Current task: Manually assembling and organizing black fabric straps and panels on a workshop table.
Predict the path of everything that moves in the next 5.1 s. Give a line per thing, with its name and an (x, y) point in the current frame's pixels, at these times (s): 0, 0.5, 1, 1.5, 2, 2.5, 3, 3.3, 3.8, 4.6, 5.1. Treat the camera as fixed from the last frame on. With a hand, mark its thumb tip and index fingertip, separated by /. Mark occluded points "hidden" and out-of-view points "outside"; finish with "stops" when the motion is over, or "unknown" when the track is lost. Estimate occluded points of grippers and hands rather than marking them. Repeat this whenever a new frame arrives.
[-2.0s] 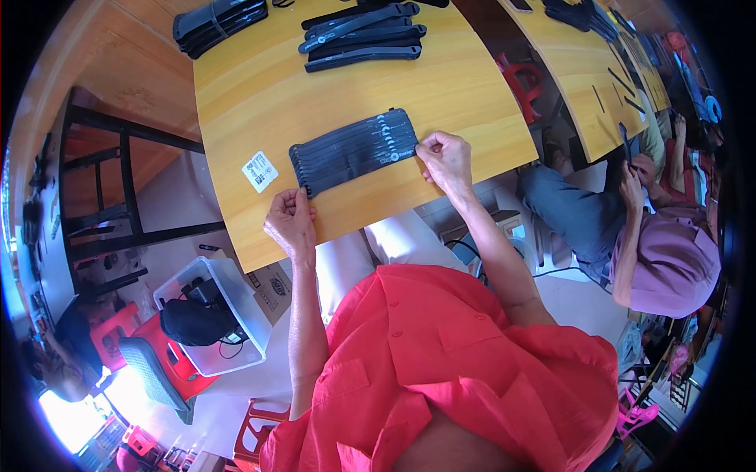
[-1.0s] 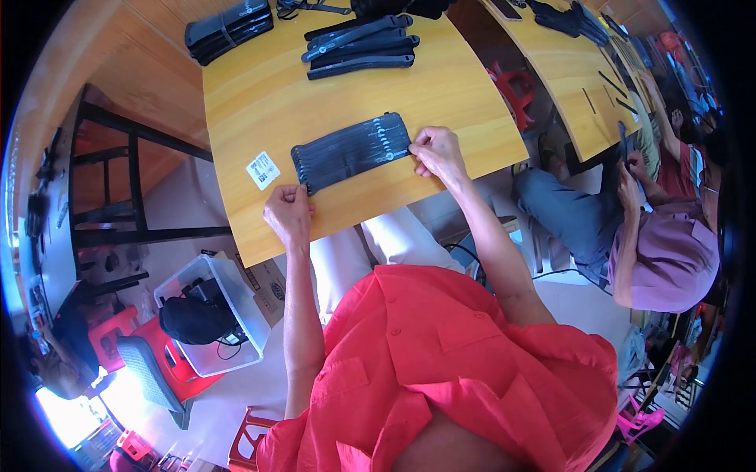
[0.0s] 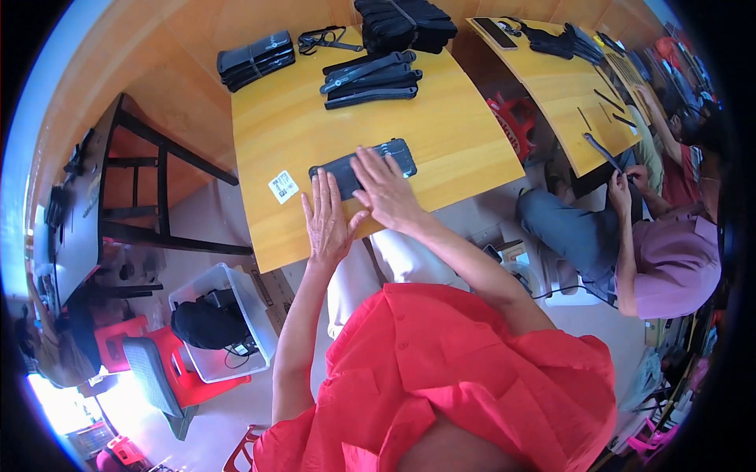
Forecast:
black panel of joined fabric straps: (363, 169) (363, 169) (363, 169) (363, 169) (365, 171) (363, 172) (364, 172) (364, 173) (373, 157) (412, 148) (415, 121)

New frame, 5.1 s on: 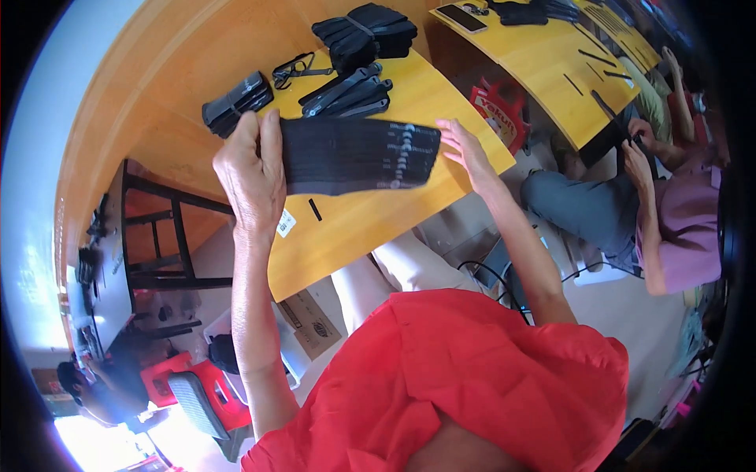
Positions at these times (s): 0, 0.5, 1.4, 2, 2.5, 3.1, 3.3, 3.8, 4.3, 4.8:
black panel of joined fabric straps: (352, 155) (320, 201) (340, 247) (352, 245) (356, 240) (356, 240) (356, 240) (358, 240) (363, 252) (344, 260)
left hand: (273, 111)/(261, 142) (260, 202)/(263, 203) (307, 287)/(306, 268) (343, 255)/(320, 236) (372, 256)/(327, 230) (372, 257)/(325, 230) (364, 257)/(319, 233) (312, 276)/(290, 266) (320, 275)/(344, 270) (307, 283)/(314, 274)
right hand: (448, 130)/(438, 125) (376, 188)/(372, 184) (393, 226)/(373, 226) (392, 232)/(373, 217) (353, 258)/(341, 228) (379, 241)/(370, 203) (381, 238)/(371, 201) (383, 247)/(372, 204) (400, 243)/(373, 231) (378, 212)/(383, 199)

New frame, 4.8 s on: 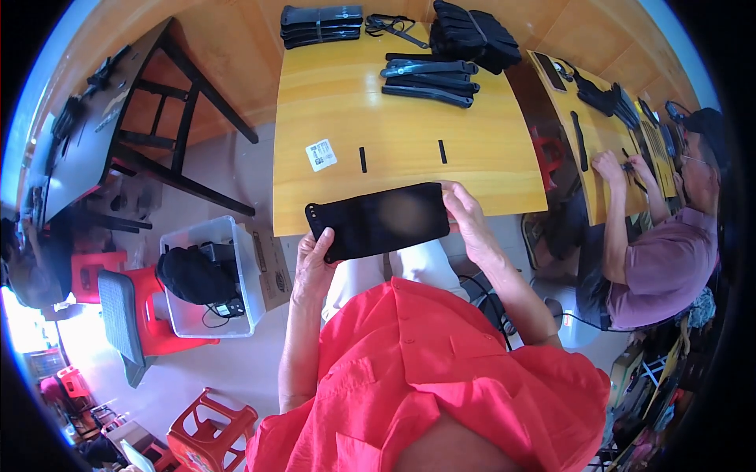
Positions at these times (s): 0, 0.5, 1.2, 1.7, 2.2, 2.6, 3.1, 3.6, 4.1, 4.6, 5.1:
black panel of joined fabric straps: (379, 222) (387, 225) (393, 230) (386, 227) (378, 224) (384, 222) (388, 203) (316, 88) (321, 79) (323, 85) (323, 85)
left hand: (328, 230)/(337, 223) (328, 224)/(341, 217) (305, 212)/(333, 206) (314, 209)/(327, 228) (313, 205)/(312, 229) (345, 216)/(340, 209) (338, 211)/(340, 199) (276, 103)/(279, 95) (293, 83)/(279, 79) (349, 107)/(329, 78) (348, 94)/(320, 65)
right hand: (443, 192)/(439, 182) (440, 186)/(454, 211) (450, 188)/(462, 214) (442, 188)/(456, 217) (434, 190)/(441, 214) (440, 184)/(450, 208) (442, 169)/(448, 194) (472, 174)/(462, 177) (454, 197)/(454, 199) stops

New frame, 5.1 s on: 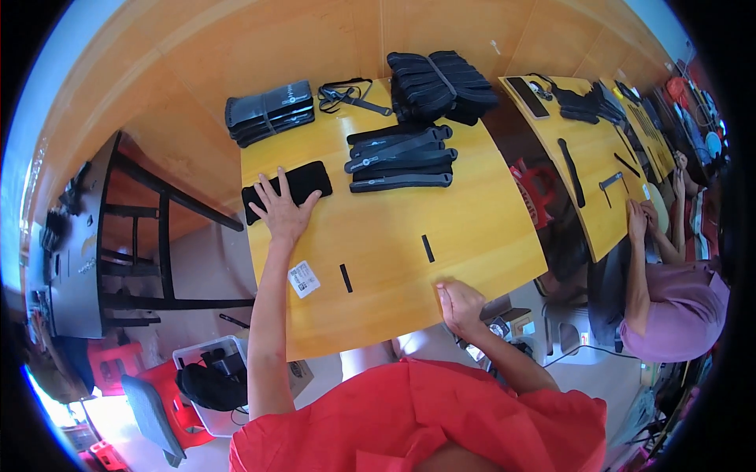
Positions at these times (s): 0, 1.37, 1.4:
left hand: (318, 193)/(281, 167) (393, 158)/(387, 149) (393, 159)/(388, 149)
right hand: (443, 289)/(445, 289) (407, 212)/(426, 169) (406, 207)/(425, 164)

